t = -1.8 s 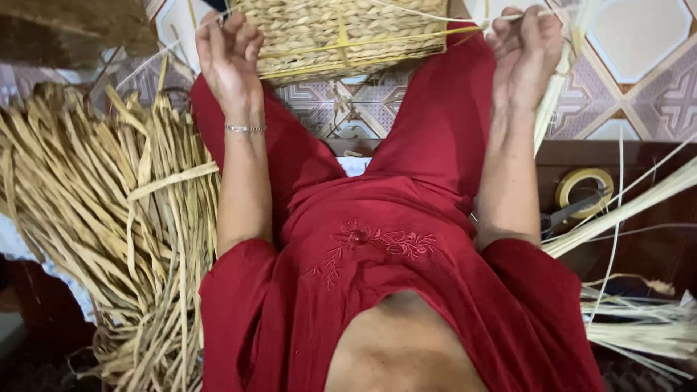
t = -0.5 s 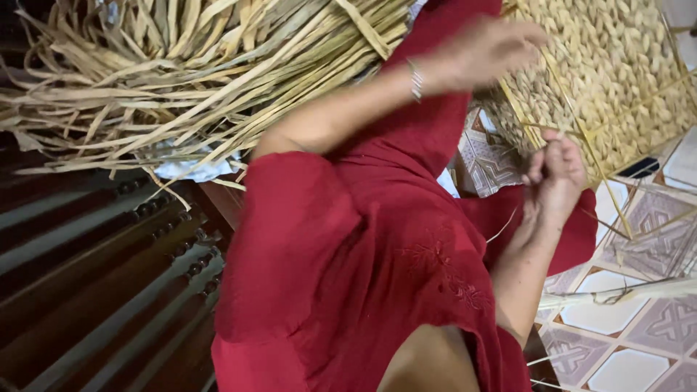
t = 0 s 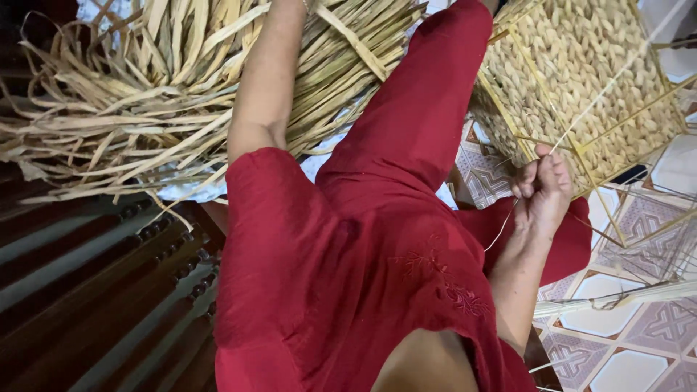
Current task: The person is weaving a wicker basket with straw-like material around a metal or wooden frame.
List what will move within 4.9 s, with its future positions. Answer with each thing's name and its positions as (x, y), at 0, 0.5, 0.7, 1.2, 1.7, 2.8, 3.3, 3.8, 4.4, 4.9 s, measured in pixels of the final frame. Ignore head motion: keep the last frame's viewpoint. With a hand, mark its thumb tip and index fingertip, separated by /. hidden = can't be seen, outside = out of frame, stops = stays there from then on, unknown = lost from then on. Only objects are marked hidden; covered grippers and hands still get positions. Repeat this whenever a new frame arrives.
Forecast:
flat tan dried straw strand: (351, 39) (357, 41) (359, 35) (389, 22) (397, 25) hidden hidden hidden (575, 211) (633, 145)
thin white reed strip: (594, 100) (491, 193) hidden hidden hidden hidden hidden hidden hidden hidden
right hand: (553, 155)/(542, 150) (532, 113)/(529, 109) (465, 49)/(471, 27) outside/(498, 12) outside outside unknown

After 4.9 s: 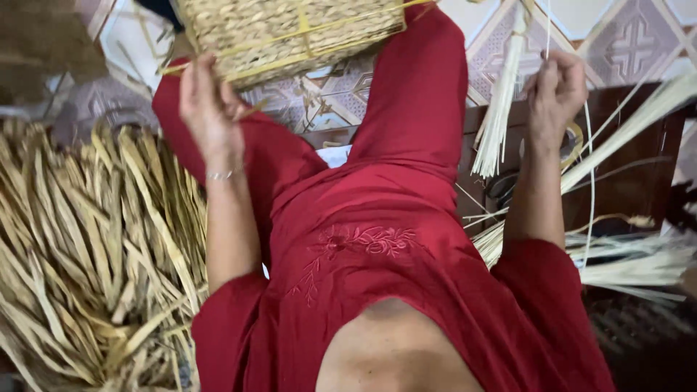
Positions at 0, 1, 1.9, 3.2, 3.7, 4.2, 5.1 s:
flat tan dried straw strand: (231, 100) (260, 105) (269, 84) (174, 94) (212, 88) (253, 69) (233, 59)
left hand: (200, 65)/(213, 55) (246, 90)/(255, 79) (284, 108)/(283, 98) (150, 91)/(144, 83) (160, 87)/(150, 82) (164, 88)/(166, 74) (187, 89)/(191, 82)
right hand: (550, 58)/(544, 57) (526, 71)/(522, 71) (271, 72)/(264, 72) (197, 108)/(192, 108) (167, 34)/(177, 27) unknown

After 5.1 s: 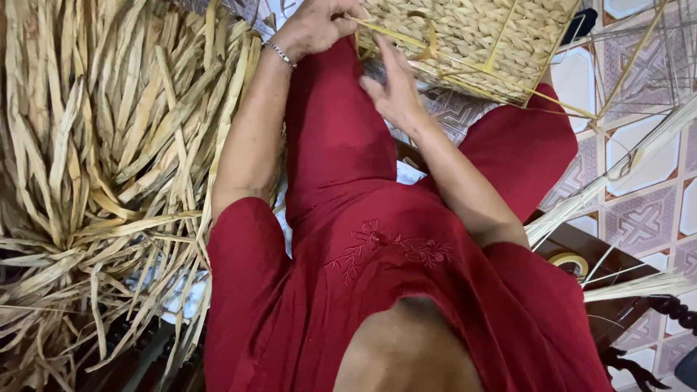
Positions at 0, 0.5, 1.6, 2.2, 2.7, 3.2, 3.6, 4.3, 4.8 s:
flat tan dried straw strand: (419, 35) (366, 134) hidden (365, 88) (450, 38) (354, 119) (347, 123) (394, 41) (350, 29)
left hand: (355, 26)/(364, 23) (352, 15)/outside (347, 19)/(360, 5) (348, 22)/(357, 4) (348, 22)/(354, 2) (353, 23)/(365, 5) (346, 24)/(355, 8) (350, 23)/(351, 17) (351, 19)/(351, 23)
right hand: (363, 78)/(378, 33) (346, 152)/(347, 144) unknown

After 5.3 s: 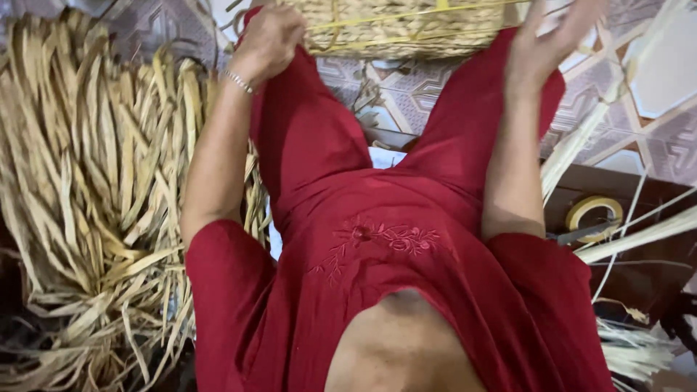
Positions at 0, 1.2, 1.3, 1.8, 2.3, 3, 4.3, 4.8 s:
flat tan dried straw strand: (307, 44) (360, 112) (363, 114) (359, 109) (368, 110) (368, 110) outside outside
thin white reed strip: hidden hidden hidden hidden hidden (488, 95) (319, 9) (326, 12)
left hand: (298, 30)/(297, 33) (292, 31)/(308, 14) (295, 30)/(309, 16) (296, 26)/outside (291, 29)/outside (416, 117)/(429, 93) outside outside
right hand: (542, 1)/outside (529, 82)/(536, 72) (589, 99)/(603, 98) (567, 144)/(581, 140) (575, 158)/(585, 156) (467, 143)/(478, 142) outside unknown

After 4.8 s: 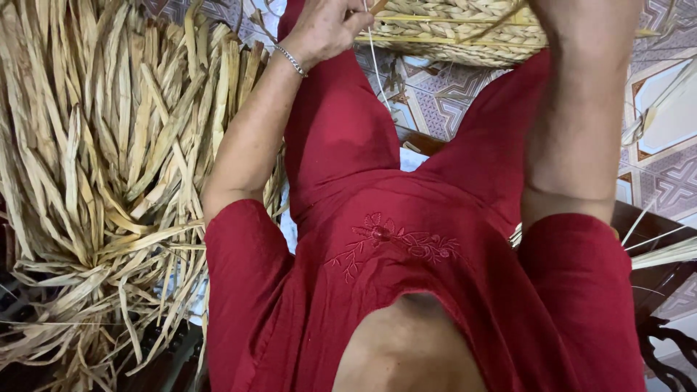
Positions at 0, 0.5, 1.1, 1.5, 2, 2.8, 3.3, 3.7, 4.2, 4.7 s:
flat tan dried straw strand: (495, 22) (445, 32) (390, 44) (360, 50) (361, 49) (360, 59) (363, 72) (361, 61) (398, 73) (540, 50)
thin white reed strip: (372, 49) (369, 51) (377, 50) (360, 20) (363, 43) (370, 43) (370, 48) (368, 45) (364, 20) (366, 7)
left hand: (370, 19)/(367, 22) (367, 21)/(370, 12) (370, 33)/(366, 27) (367, 31)/(368, 24) (364, 35)/(364, 31) (366, 23)/(354, 28) (366, 30)/(367, 28) (365, 28)/(364, 29) (360, 36)/(365, 14) (362, 28)/(364, 12)

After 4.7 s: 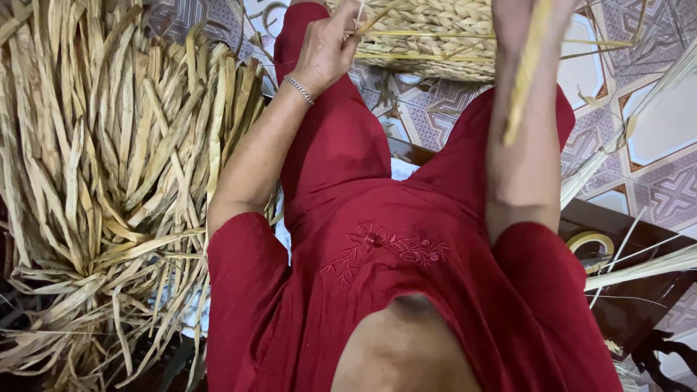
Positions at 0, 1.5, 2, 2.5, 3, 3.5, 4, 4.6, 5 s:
flat tan dried straw strand: (528, 54) (445, 28) (464, 29) (401, 51) (397, 28) (402, 82) (435, 86) (481, 74) (481, 74)
thin white reed strip: (360, 13) (357, 12) (374, 8) (364, 12) (357, 16) (371, 52) (384, 84) (364, 50) (364, 50)
tied bundle of white reed strips: (621, 136) (621, 136) (621, 136) (621, 136) (621, 136) (621, 136) (620, 143) (619, 152) (589, 152)
left hand: (356, 34)/(358, 17) (358, 42)/(357, 16) (361, 37)/(371, 23) (361, 40)/(369, 31) (352, 43)/(361, 22) (348, 41)/(365, 32) (368, 27)/(379, 20) (562, 65)/(572, 51) (585, 23)/(584, 28)
right hand: (477, 18)/(456, 47) outside unknown

